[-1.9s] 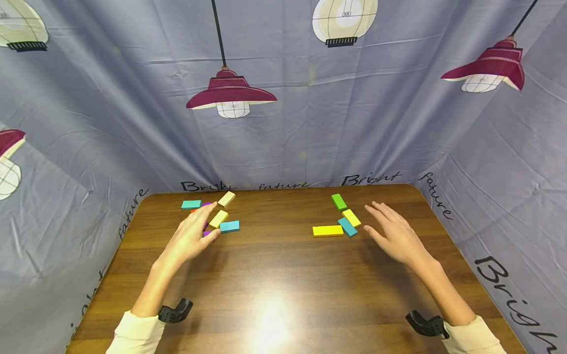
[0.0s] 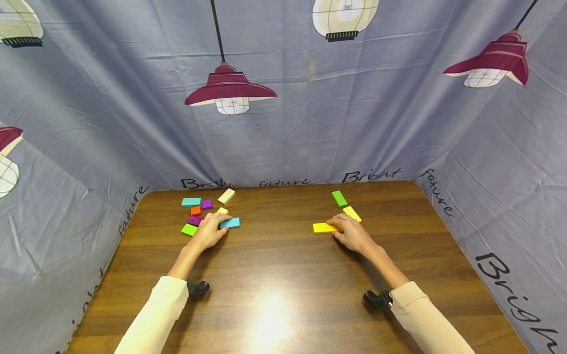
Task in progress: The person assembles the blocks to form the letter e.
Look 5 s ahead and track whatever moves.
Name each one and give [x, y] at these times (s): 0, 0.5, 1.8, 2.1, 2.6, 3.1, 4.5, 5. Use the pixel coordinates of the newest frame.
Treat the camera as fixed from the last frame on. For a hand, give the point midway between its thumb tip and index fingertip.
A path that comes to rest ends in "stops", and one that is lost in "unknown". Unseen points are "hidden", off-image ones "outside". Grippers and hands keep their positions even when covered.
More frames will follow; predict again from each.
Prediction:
light blue block: [230, 223] [241, 226] [283, 243] stops
long bright yellow block: [328, 228] [328, 228] [328, 228] [327, 228] [321, 236] [313, 242] stops
left hand: [234, 224] [245, 225] [289, 244] stops
right hand: [335, 228] [336, 228] [335, 228] [334, 229] [328, 236] [320, 243] [316, 243] [315, 243]

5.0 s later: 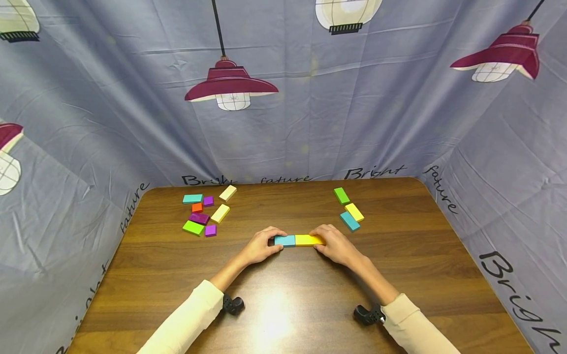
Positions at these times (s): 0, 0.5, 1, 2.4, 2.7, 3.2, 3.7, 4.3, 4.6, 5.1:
teal blue block: [350, 221] [350, 221] [350, 221] [350, 220] [350, 221] [348, 222] [335, 223] [323, 224] stops
right hand: [317, 241] [317, 241] [318, 241] [360, 228] [361, 227] [358, 228] [346, 228] [334, 228] stops

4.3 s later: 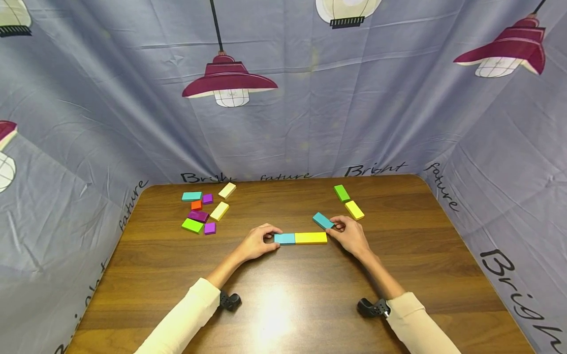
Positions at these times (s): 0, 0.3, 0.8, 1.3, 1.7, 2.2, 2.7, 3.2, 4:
right hand: [335, 226] [334, 227] [334, 226] [334, 227] [334, 226] [333, 226] [333, 226] [338, 222] [365, 215]

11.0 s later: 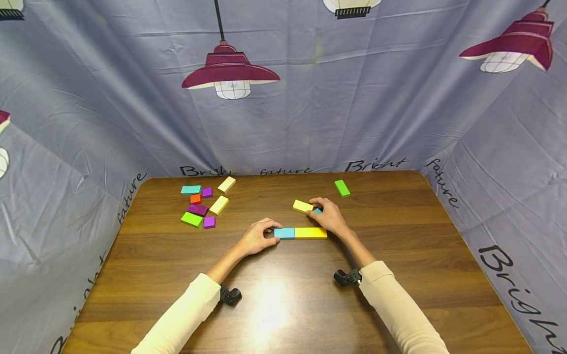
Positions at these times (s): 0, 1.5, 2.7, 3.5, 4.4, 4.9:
green block: [342, 188] [342, 189] [297, 193] [285, 198] [283, 202] [282, 203]
right hand: [314, 208] [350, 192] [306, 193] [294, 197] [292, 202] [293, 203]

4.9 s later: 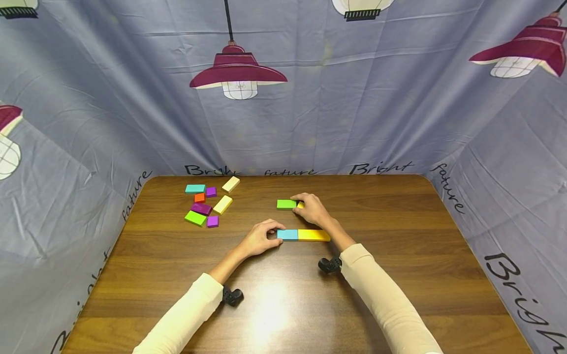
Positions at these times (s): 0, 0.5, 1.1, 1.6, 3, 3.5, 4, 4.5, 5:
cream yellow block: [222, 205] [222, 205] [222, 205] [222, 205] [222, 205] [222, 205] [224, 204] [247, 206] [262, 210]
right hand: [297, 204] [297, 205] [308, 198] [324, 208] [329, 227] unknown

